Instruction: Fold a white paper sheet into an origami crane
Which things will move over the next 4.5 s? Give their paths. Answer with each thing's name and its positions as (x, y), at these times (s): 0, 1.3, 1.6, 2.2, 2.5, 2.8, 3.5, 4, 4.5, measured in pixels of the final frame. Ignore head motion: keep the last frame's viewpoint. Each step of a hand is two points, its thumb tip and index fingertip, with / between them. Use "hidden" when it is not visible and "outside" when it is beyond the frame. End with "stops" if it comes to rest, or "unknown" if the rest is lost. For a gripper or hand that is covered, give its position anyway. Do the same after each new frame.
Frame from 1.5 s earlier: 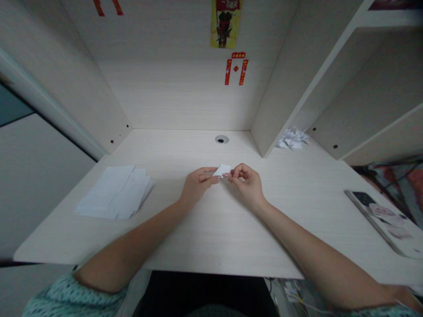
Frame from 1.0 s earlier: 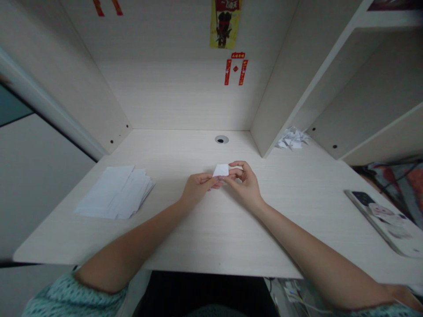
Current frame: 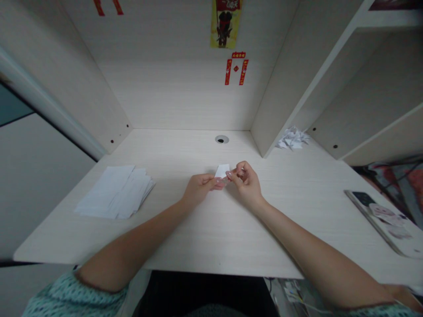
folded white origami paper: (223, 171) (222, 170) (223, 170) (223, 169) (224, 169) (224, 169) (226, 174) (225, 179) (224, 181)
left hand: (222, 178)/(224, 181) (223, 181)/(224, 188) (223, 181)/(224, 188) (222, 180)/(223, 187) (223, 180)/(222, 189) (223, 181)/(223, 190) (225, 186)/(222, 195) (220, 180)/(220, 188) (218, 178)/(218, 184)
right hand: (227, 173)/(237, 173) (226, 173)/(234, 167) (229, 172)/(234, 167) (230, 172)/(234, 167) (229, 172)/(234, 167) (230, 171)/(234, 166) (229, 172)/(232, 166) (226, 174)/(231, 166) (224, 176)/(228, 168)

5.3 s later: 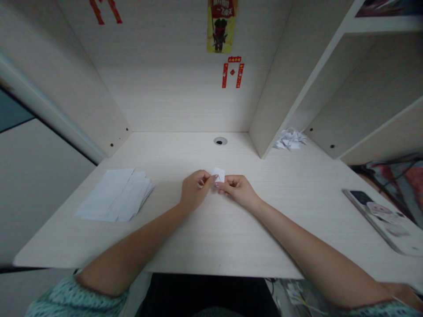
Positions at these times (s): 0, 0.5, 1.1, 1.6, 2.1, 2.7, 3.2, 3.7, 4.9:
left hand: (215, 177)/(212, 185) (209, 172)/(207, 184) (213, 175)/(211, 184) (212, 174)/(213, 183) (212, 174)/(214, 182) (211, 172)/(212, 184) (210, 172)/(213, 183) (210, 172)/(213, 181) (216, 176)/(214, 165)
right hand: (216, 184)/(219, 192) (216, 184)/(218, 192) (222, 178)/(220, 172) (226, 174)/(221, 179) (224, 176)/(222, 170) (219, 181)/(220, 176) (221, 180)/(219, 179) stops

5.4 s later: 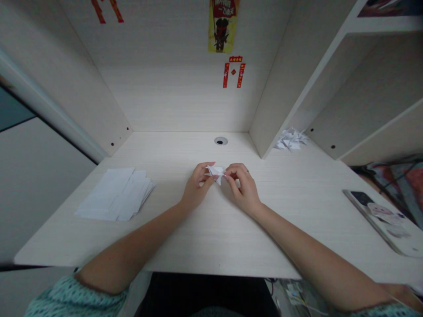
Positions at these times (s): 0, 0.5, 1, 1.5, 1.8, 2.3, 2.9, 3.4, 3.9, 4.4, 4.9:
right hand: (228, 176)/(226, 177) (228, 177)/(224, 171) (230, 173)/(226, 170) (229, 177)/(225, 174) (231, 179)/(222, 173) (222, 183)/(218, 172) (224, 181)/(220, 174) (224, 181)/(219, 173) (224, 180)/(219, 174) (226, 179)/(220, 174) (222, 184)/(221, 166)

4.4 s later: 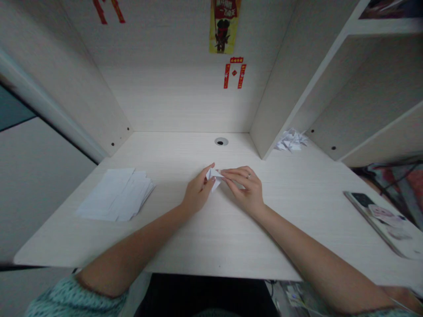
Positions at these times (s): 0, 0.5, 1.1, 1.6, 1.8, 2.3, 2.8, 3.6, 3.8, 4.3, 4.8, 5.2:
left hand: (214, 179)/(214, 165) (216, 179)/(214, 163) (215, 181)/(217, 165) (215, 182)/(219, 164) (222, 186)/(220, 163) (221, 184)/(223, 170) (219, 183)/(223, 171) (217, 180)/(219, 170) (217, 181)/(220, 172) (218, 184)/(224, 172) (219, 185)/(225, 169) (218, 182)/(218, 164)
right hand: (226, 180)/(221, 174) (223, 185)/(221, 167) (219, 182)/(217, 178) (222, 180)/(220, 177) (225, 178)/(222, 174) (225, 180)/(222, 177) (225, 180)/(221, 177) (224, 180)/(219, 177) (225, 180)/(220, 177) (226, 180)/(221, 176) (227, 177)/(223, 172) (226, 179)/(225, 165)

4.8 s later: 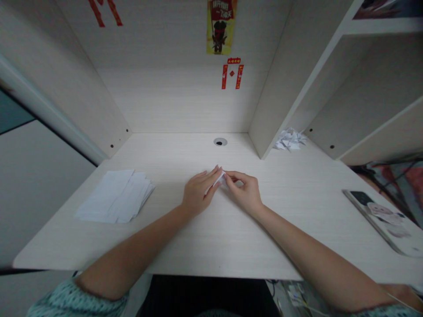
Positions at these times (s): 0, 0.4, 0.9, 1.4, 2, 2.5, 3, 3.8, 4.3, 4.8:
left hand: (218, 185)/(224, 170) (217, 182)/(216, 164) (218, 180)/(214, 162) (217, 179)/(218, 170) (215, 176)/(216, 174) (217, 178)/(215, 173) (217, 178)/(215, 173) (218, 179)/(219, 178) (215, 176)/(213, 184) (217, 177)/(215, 183)
right hand: (226, 177)/(222, 172) (225, 179)/(223, 165) (222, 183)/(215, 177) (222, 180)/(217, 174) (221, 177)/(218, 176) (222, 178)/(221, 174) (221, 179)/(221, 175) (220, 179)/(218, 175) (219, 180)/(217, 184) (217, 183)/(220, 190)

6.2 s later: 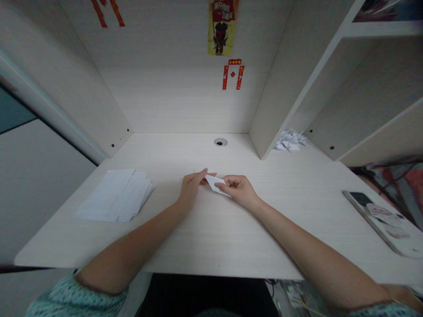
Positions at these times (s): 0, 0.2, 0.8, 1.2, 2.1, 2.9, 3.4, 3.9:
folded white origami paper: (216, 183) (216, 183) (215, 182) (214, 182) (212, 176) (213, 178) stops
left hand: (208, 171)/(214, 174) (205, 169)/(214, 175) (208, 168)/(213, 170) (207, 167)/(210, 173) (215, 175)/(212, 185) (211, 172)/(215, 175) (206, 168)/(210, 169) (202, 164)/(208, 167)
right hand: (217, 185)/(223, 191) (217, 185)/(223, 191) (217, 184)/(220, 190) (217, 184)/(216, 190) (215, 187)/(214, 192) stops

